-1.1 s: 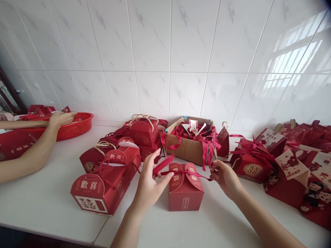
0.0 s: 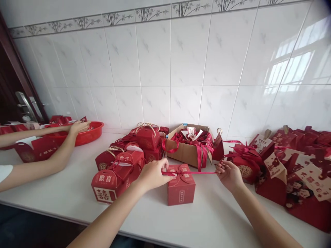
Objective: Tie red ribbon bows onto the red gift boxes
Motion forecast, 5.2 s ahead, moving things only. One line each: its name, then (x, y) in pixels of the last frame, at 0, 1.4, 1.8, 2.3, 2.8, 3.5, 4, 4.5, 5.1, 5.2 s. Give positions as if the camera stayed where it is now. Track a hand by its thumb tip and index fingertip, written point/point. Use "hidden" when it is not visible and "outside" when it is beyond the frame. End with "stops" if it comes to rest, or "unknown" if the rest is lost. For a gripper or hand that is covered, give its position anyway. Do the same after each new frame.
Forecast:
small red gift box: (180, 185) (180, 185) (180, 185) (180, 185) (184, 190) (187, 192) (187, 191) (187, 191) (189, 190) (190, 190)
red satin ribbon: (181, 174) (186, 178) (188, 161) (188, 174) (187, 174) (186, 174) (185, 175) (185, 174) (192, 174) (192, 173)
left hand: (174, 176)/(167, 171) (169, 126)/(178, 133) (191, 119)/(198, 131) (171, 129)/(173, 138) (180, 175)/(183, 172) (179, 169)/(177, 175) (178, 172)/(173, 176) (179, 172)/(174, 175) (179, 174)/(176, 177) (179, 174)/(176, 177)
right hand: (222, 161)/(226, 163) (221, 135)/(217, 125) (203, 125)/(192, 116) (217, 130)/(208, 126) (196, 173)/(189, 165) (189, 172)/(193, 178) (190, 173)/(195, 179) (193, 173)/(204, 183) (201, 174)/(205, 177) (204, 170)/(206, 171)

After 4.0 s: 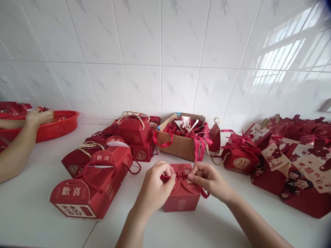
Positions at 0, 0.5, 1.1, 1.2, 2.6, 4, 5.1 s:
small red gift box: (183, 189) (183, 189) (184, 188) (185, 188) (189, 195) (186, 197) (185, 199)
red satin ribbon: (182, 177) (182, 176) (190, 175) (190, 174) (198, 166) (182, 182) (191, 173)
left hand: (173, 174)/(167, 181) (174, 174)/(168, 180) (174, 176)/(170, 182) (174, 176)/(171, 182) (189, 168)/(188, 172) (174, 179)/(167, 189) (196, 160)/(195, 152)
right hand: (188, 175)/(194, 180) (192, 174)/(204, 184) (201, 175)/(205, 177) (204, 169)/(205, 170) (206, 166)/(199, 157) (190, 174)/(190, 180) (190, 178)/(200, 192)

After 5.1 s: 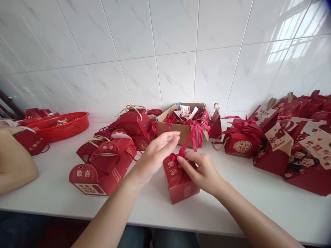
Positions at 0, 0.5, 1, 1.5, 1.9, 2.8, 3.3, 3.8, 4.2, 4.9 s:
small red gift box: (181, 180) (179, 180) (180, 181) (180, 181) (178, 181) (174, 188) (178, 195) (175, 196) stops
red satin ribbon: (179, 154) (178, 155) (177, 162) (177, 162) (177, 162) (176, 166) (172, 175) (167, 184) (166, 190) (169, 185)
left hand: (180, 141)/(183, 136) (177, 160)/(176, 161) (177, 162)/(178, 164) (176, 163)/(178, 164) (173, 163)/(177, 163) (171, 168)/(173, 172) (168, 171)/(171, 175) (169, 170)/(176, 177) (166, 169)/(170, 169) (173, 177)/(171, 173)
right hand: (180, 159)/(189, 171) (180, 156)/(186, 156) (181, 160)/(178, 161) (182, 163)/(178, 164) (179, 166)/(179, 170) (182, 163)/(179, 172) (180, 170)/(171, 155) (186, 179)/(168, 189) stops

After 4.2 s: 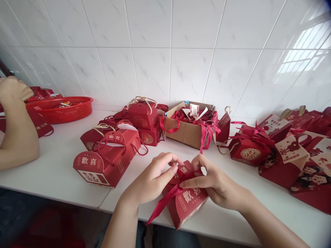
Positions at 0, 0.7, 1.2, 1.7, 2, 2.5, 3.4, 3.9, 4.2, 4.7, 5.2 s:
left hand: (177, 166)/(181, 168) (184, 176)/(181, 172) (179, 174)/(187, 176) (182, 174)/(185, 175) (182, 174)/(184, 165) (178, 173)/(183, 164) (182, 174)/(186, 173) (179, 177)/(186, 172) (174, 180)/(185, 176) (176, 175)/(187, 173) (183, 167)/(185, 165)

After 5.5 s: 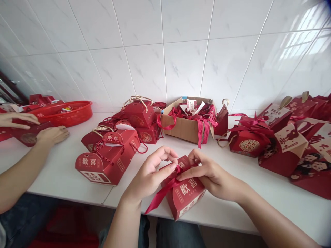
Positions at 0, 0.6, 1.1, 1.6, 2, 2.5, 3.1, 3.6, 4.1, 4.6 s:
red satin ribbon: (173, 180) (176, 184) (176, 182) (177, 179) (178, 175) (177, 176) (185, 174) (188, 176) (188, 174) (187, 173)
left hand: (176, 162)/(176, 161) (180, 166)/(184, 166) (177, 173)/(181, 157) (169, 166)/(179, 157) (172, 162)/(178, 159) (180, 173)/(180, 171) (183, 176)/(182, 175) (188, 175)/(184, 174) (186, 182)/(181, 180) (186, 174)/(182, 177)
right hand: (194, 173)/(177, 183) (194, 172)/(178, 186) (194, 171)/(180, 185) (195, 167)/(181, 183) (196, 166)/(184, 172) (195, 167)/(181, 172) (193, 167)/(190, 170) (193, 168)/(197, 176) (198, 162)/(203, 171) (194, 158)/(196, 167)

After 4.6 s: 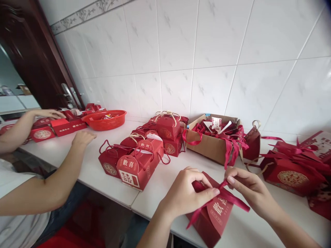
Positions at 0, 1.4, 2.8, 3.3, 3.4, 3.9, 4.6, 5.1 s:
red satin ribbon: (220, 191) (218, 193) (214, 194) (218, 187) (224, 189) (223, 190) (222, 194) (219, 194)
left hand: (220, 192)/(214, 194) (218, 202)/(208, 198) (201, 185)/(207, 185) (215, 181)/(212, 188) (217, 187)/(214, 193) (217, 191)/(213, 195) (215, 197)/(211, 199) (209, 180)/(208, 185)
right hand: (228, 177)/(229, 187) (230, 176)/(233, 187) (226, 174)/(233, 190) (232, 177)/(240, 191) (235, 177)/(243, 191) (233, 172)/(239, 184) (236, 177)/(243, 189) (248, 184)/(242, 179)

